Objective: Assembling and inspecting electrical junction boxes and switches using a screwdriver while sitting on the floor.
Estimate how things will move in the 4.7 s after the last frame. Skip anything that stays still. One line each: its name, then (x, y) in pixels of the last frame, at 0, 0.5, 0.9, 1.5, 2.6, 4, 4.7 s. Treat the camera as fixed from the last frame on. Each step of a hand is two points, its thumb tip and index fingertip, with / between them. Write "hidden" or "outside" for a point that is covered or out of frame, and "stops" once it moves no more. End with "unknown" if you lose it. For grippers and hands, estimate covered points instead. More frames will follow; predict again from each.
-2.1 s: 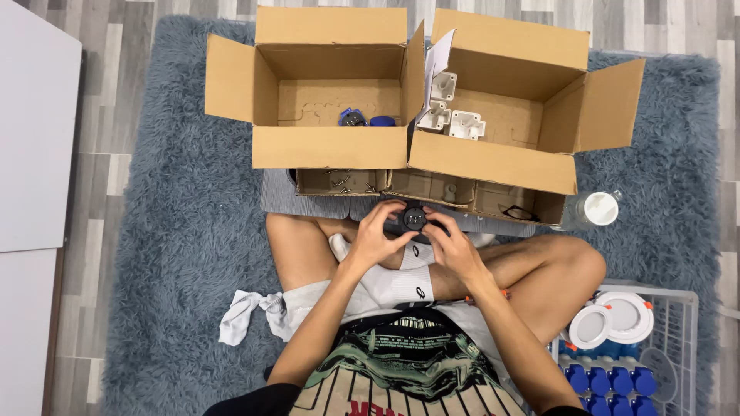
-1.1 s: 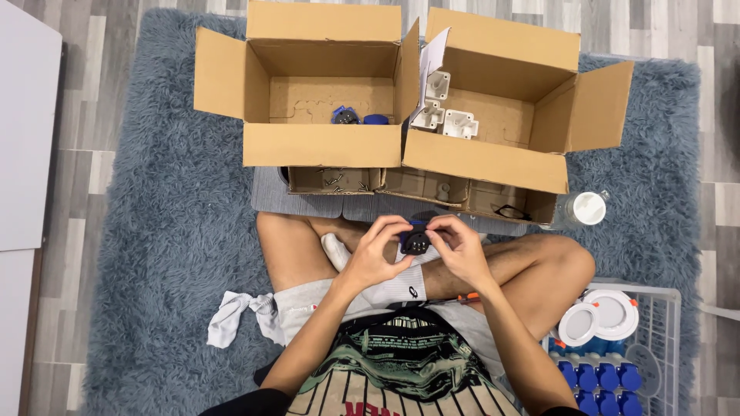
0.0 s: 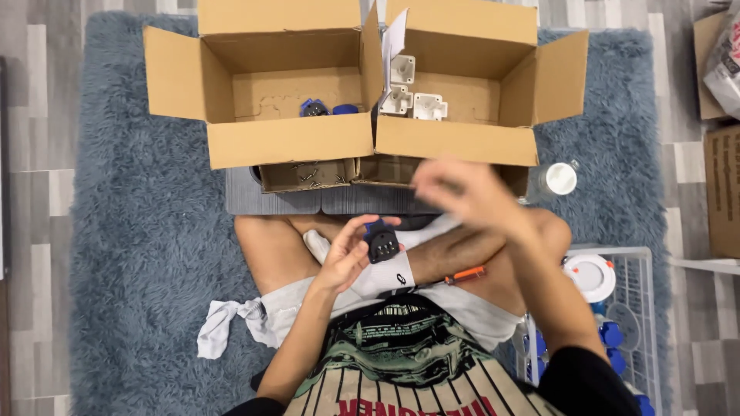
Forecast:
blue and black socket with flip lid: (382, 242) (378, 245) (378, 244) (381, 242) (403, 253) (359, 250) (359, 250)
white junction box base: (429, 107) (442, 115) (471, 93) (442, 235) (424, 255) (368, 238) (367, 238)
left hand: (367, 239)/(379, 211) (374, 259)/(374, 221) (374, 257)/(373, 220) (393, 266)/(374, 222) (419, 279)/(409, 231) (367, 241)/(368, 223) (368, 242)/(370, 225)
right hand: (424, 192)/(418, 185) (441, 117)/(448, 117) (484, 101)/(484, 84) (441, 261)/(450, 211) (402, 271)/(406, 234) (360, 165)/(380, 158) (405, 171)/(405, 152)

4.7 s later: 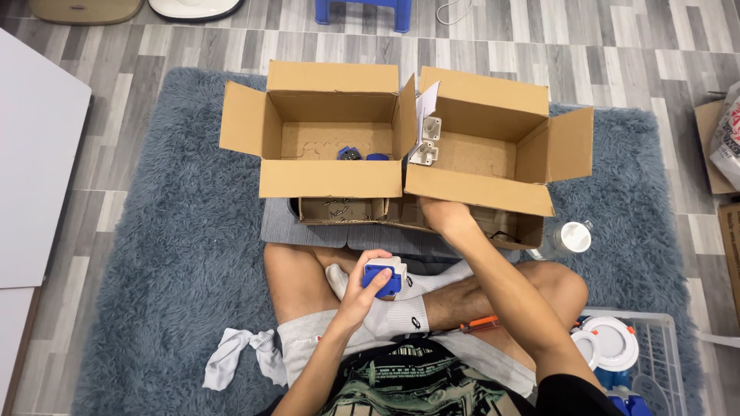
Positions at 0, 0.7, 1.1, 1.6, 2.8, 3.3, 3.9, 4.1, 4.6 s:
blue and black socket with flip lid: (382, 278) (381, 281) (380, 280) (381, 280) (409, 291) (406, 262) (414, 246) (413, 245) (412, 240)
white junction box base: (392, 265) (392, 268) (392, 266) (392, 266) (408, 274) (409, 249) (405, 260) (405, 259) (407, 253)
orange-handled screwdriver: (479, 322) (479, 322) (479, 322) (479, 322) (479, 322) (479, 325) (479, 326) (479, 326) (518, 267)
small translucent grommet: hidden hidden (424, 218) (412, 274) hidden hidden hidden hidden hidden
left hand: (391, 271)/(392, 257) (391, 272)/(393, 259) (391, 270)/(392, 257) (391, 269)/(392, 258) (429, 295)/(415, 264) (421, 280)/(408, 244) (426, 263)/(413, 232) (426, 261)/(410, 230) (420, 257)/(402, 226)
right hand: (422, 215)/(423, 198) (426, 204)/(420, 200) (422, 225)/(419, 217) (411, 283)/(407, 271) (423, 274)/(420, 277) (437, 303)/(441, 297) (483, 334)/(482, 317) (475, 337)/(468, 322) (506, 284)/(525, 258)

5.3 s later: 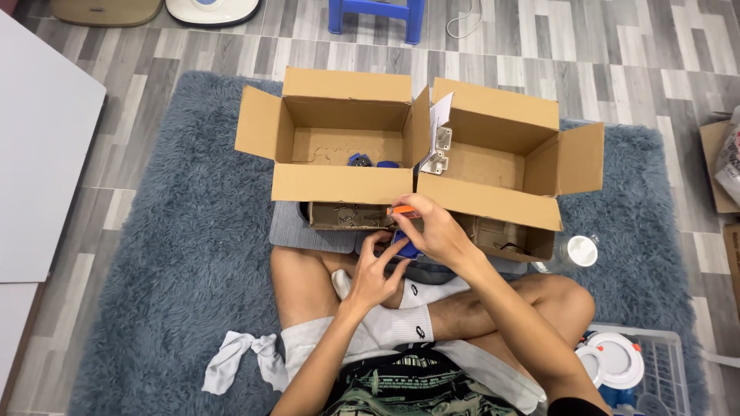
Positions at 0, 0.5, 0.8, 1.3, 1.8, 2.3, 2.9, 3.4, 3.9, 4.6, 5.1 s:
orange-handled screwdriver: (402, 209) (397, 211) (401, 208) (463, 198) (490, 201) (493, 212) (529, 202) (506, 181) (495, 189) (464, 195) (464, 206)
small metal screw: hidden hidden hidden (351, 211) (357, 215) (351, 220) (416, 238) (433, 226) (431, 230) hidden hidden
left hand: (409, 260)/(408, 240) (381, 246)/(376, 230) (359, 230)/(351, 217) (354, 220)/(352, 206) (354, 218)/(354, 215) (346, 223)/(345, 220) (414, 266)/(406, 239) (422, 266)/(406, 233) (421, 258)/(407, 238) (420, 263)/(406, 244) (418, 263)/(404, 244)
right hand: (392, 217)/(400, 198) (391, 215)/(390, 197) (391, 215)/(395, 195) (461, 192)/(480, 175) (491, 193)/(510, 178) (487, 206)/(508, 188) (507, 207)/(550, 166) (490, 197)/(517, 161) (473, 204)/(491, 164) (434, 213)/(436, 179) (446, 227)/(429, 198)

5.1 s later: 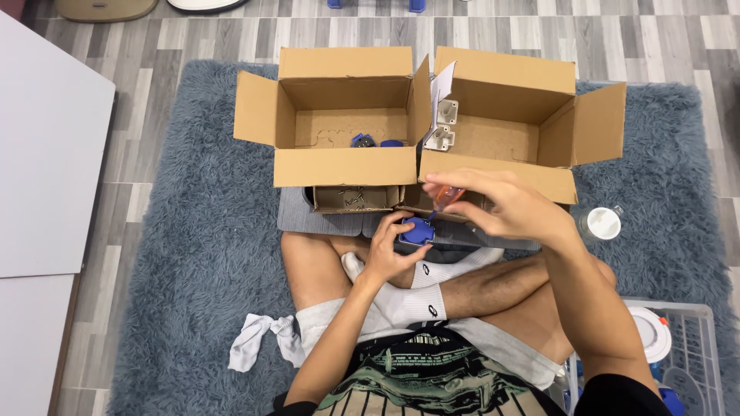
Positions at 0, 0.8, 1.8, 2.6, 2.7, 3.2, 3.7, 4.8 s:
right hand: (448, 210)/(428, 181) (439, 210)/(427, 186) (419, 195)/(416, 167) (437, 209)/(423, 175) (452, 212)/(426, 181) (425, 198)/(427, 177) (429, 204)/(425, 178) (440, 210)/(432, 186)

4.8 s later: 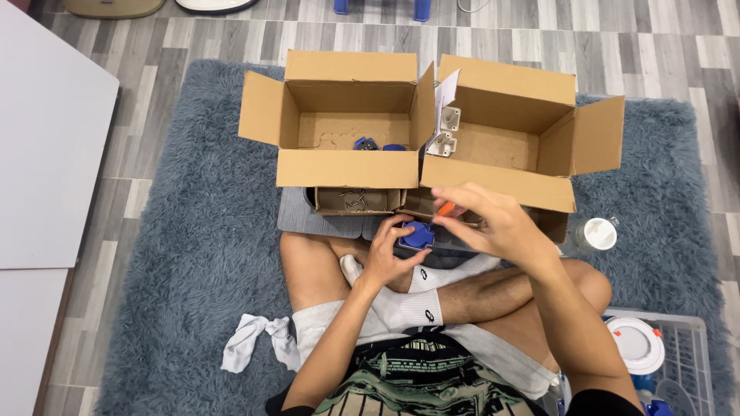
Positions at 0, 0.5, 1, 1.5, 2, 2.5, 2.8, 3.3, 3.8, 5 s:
orange-handled screwdriver: (446, 209) (487, 202) (425, 196) (423, 198) (431, 197) (484, 201) (495, 201) (499, 202) (532, 192) (457, 204)
small metal screw: hidden hidden hidden hidden hidden (371, 200) (370, 200) (369, 209) (399, 225) hidden
left hand: (428, 250)/(413, 230) (429, 255)/(418, 231) (426, 251)/(413, 222) (430, 252)/(411, 225) (415, 244)/(399, 218) (369, 201)/(372, 194) (367, 203)/(369, 197) (362, 211)/(364, 204) (397, 237)/(395, 228) (428, 252)/(416, 225)
right hand: (442, 214)/(435, 190) (479, 206)/(513, 168) (419, 203)/(432, 188) (416, 202)/(429, 187) (423, 202)/(439, 186) (485, 201)/(512, 186) (501, 202)/(526, 187) (502, 204)/(532, 192) (532, 197)/(579, 156) (451, 214)/(450, 182)

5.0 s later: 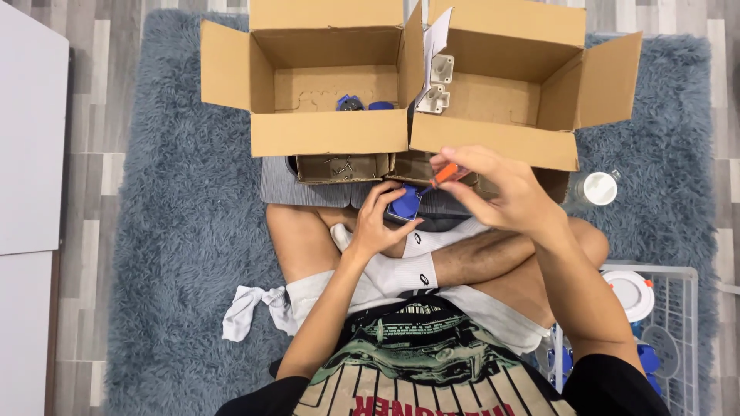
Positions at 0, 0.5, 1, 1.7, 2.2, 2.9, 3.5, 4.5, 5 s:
orange-handled screwdriver: (447, 173) (448, 176) (447, 177) (446, 180) (440, 185) (443, 182) (441, 177) (432, 179) (436, 185)
right hand: (442, 183)/(439, 149) (426, 184)/(433, 150) (427, 181)/(429, 153) (430, 184)/(423, 156) (448, 192)/(422, 166) (454, 186)/(423, 152) (436, 192)/(421, 144) (432, 189)/(414, 159) (423, 193)/(414, 159)

